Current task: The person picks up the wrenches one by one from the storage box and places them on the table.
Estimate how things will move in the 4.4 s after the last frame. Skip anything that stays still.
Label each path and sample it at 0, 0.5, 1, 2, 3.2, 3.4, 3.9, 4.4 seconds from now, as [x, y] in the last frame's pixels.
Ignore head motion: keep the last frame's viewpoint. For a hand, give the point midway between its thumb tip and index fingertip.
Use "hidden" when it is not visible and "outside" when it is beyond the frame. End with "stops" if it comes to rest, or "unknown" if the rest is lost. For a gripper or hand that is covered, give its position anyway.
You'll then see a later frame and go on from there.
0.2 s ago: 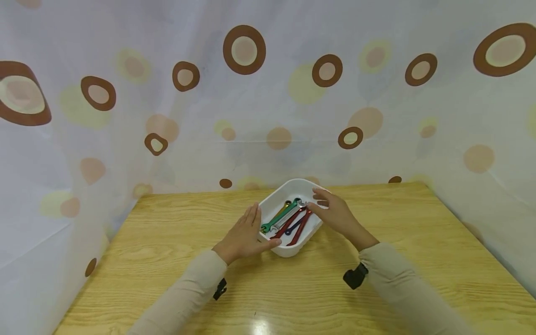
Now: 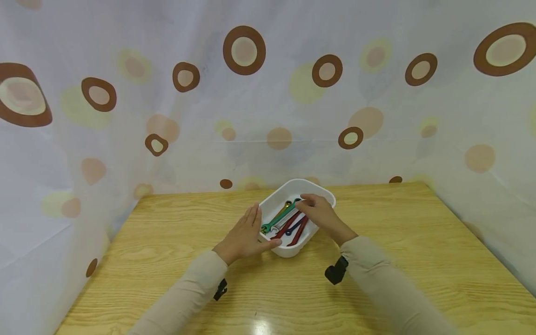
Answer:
silver open-end wrench: [287, 219] [287, 219] [287, 219] [281, 223] [281, 217] [281, 216] [285, 202] [298, 188]
right hand: [303, 198] [292, 202] [286, 208] [289, 222] [287, 217] [286, 214] [287, 201] [302, 179]

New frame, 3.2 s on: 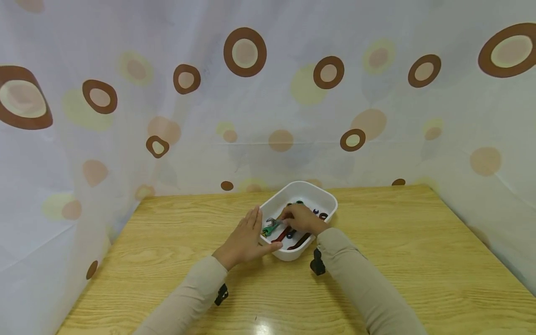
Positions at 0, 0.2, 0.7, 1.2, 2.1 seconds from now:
silver open-end wrench: [281, 221] [281, 220] [285, 205] [297, 192] [349, 243]
right hand: [288, 220] [287, 217] [288, 203] [303, 181] [353, 225]

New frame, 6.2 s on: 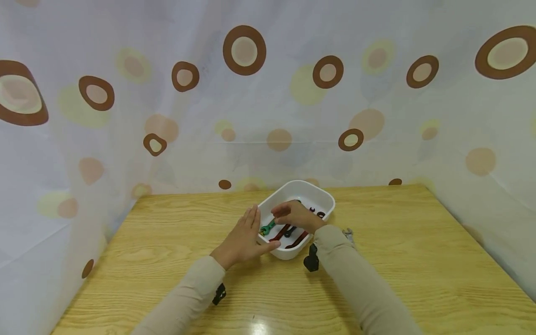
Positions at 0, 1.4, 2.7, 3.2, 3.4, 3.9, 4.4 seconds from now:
right hand: [279, 214] [280, 219] [279, 228] [278, 228] [278, 228] [278, 223] [276, 218]

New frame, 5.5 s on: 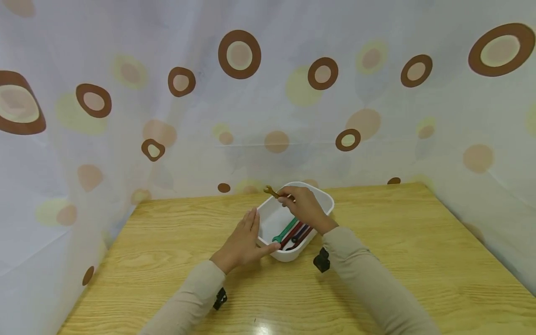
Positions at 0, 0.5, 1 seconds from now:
gold combination wrench: [285, 199] [310, 194] [355, 215]
right hand: [283, 197] [310, 185] [353, 202]

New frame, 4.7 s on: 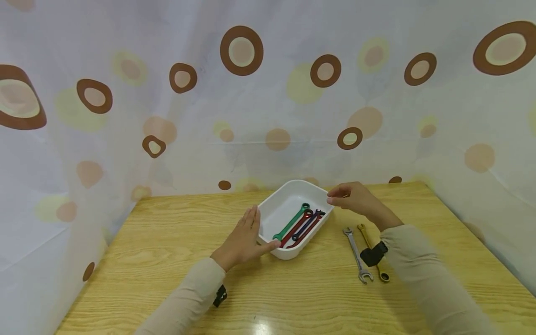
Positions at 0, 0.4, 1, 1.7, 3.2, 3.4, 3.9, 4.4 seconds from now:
right hand: [331, 197] [305, 202] [289, 215] [288, 224] [289, 231] stops

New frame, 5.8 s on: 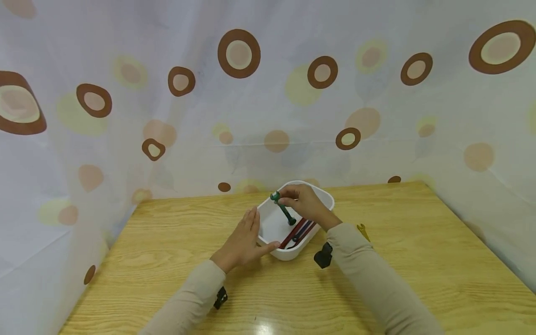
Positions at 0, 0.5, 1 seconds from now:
green combination wrench: [284, 209] [294, 199] [332, 204]
right hand: [283, 199] [299, 181] [335, 180]

